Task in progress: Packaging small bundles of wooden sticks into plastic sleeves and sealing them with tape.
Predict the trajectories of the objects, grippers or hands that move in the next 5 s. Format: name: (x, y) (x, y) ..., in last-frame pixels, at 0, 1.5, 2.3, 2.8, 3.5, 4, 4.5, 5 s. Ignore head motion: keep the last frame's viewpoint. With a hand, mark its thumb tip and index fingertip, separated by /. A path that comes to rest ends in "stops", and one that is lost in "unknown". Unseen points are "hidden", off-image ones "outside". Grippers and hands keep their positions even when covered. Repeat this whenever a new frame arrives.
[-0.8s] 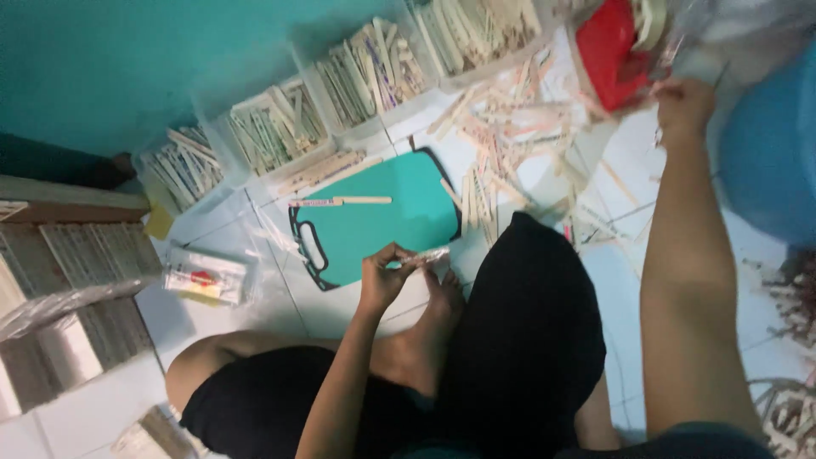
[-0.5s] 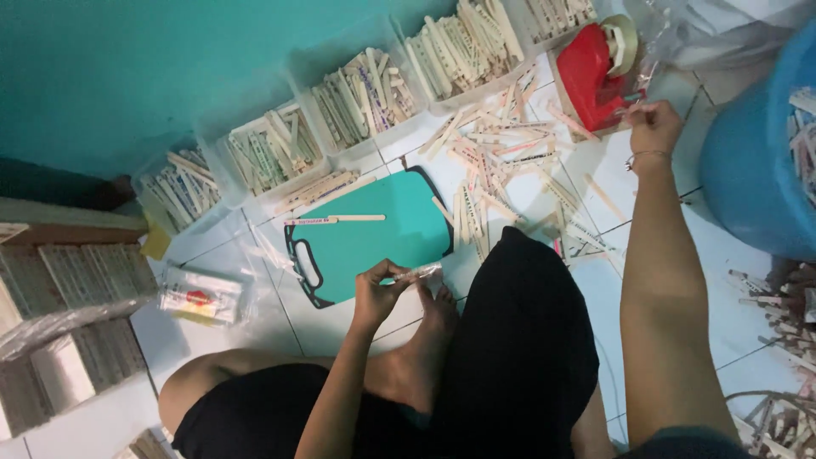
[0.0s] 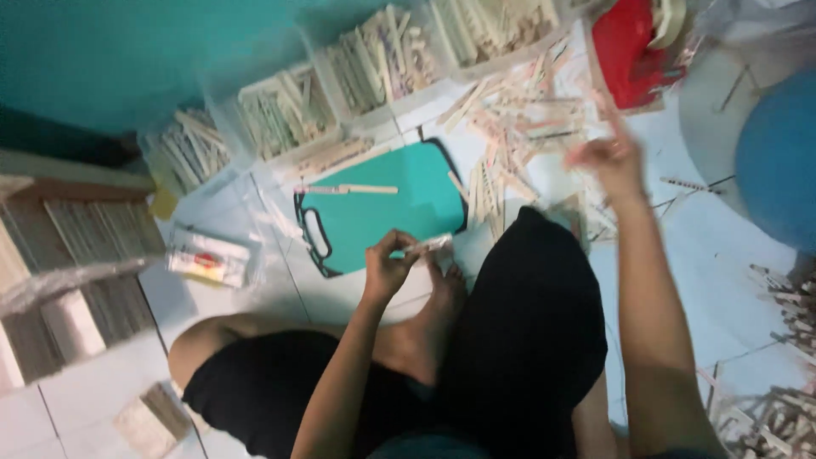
small stick packet in clear plastic sleeve: (427, 247) (192, 361) hidden hidden hidden hidden hidden hidden
stack of sleeved wooden stick bundles: (153, 422) (153, 422) (147, 420) (360, 245) (392, 226) (381, 227) stops
left hand: (423, 250)/(414, 245) (238, 358)/(180, 363) (161, 419)/(126, 439) (357, 272)/(332, 239) (385, 251)/(374, 215) (383, 245)/(366, 212) stops
right hand: (581, 151)/(596, 118) (321, 329)/(304, 310) (410, 316)/(404, 309) (375, 272)/(362, 210) (421, 234)/(400, 195) (700, 30)/(728, 10) (685, 69)/(700, 76) (589, 136)/(588, 124)

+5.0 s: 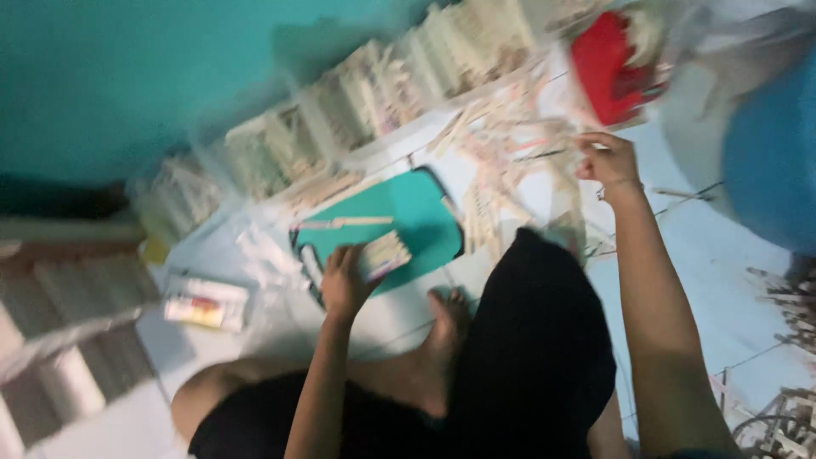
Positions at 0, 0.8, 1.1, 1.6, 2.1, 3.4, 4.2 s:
stack of sleeved wooden stick bundles: (381, 256) (379, 265) (387, 264) (369, 270) (367, 263) (364, 258) (353, 277)
left hand: (381, 279)/(365, 249) (392, 280)/(369, 255) (393, 278)/(374, 255) (384, 293)/(336, 254) (370, 286)/(353, 251) (371, 279)/(348, 249) (374, 290)/(348, 262)
right hand: (575, 151)/(573, 140) (388, 269)/(390, 227) (390, 283)/(413, 267) (389, 283)/(385, 244) (673, 66)/(675, 65) (647, 128)/(653, 137) (359, 267)/(356, 262)

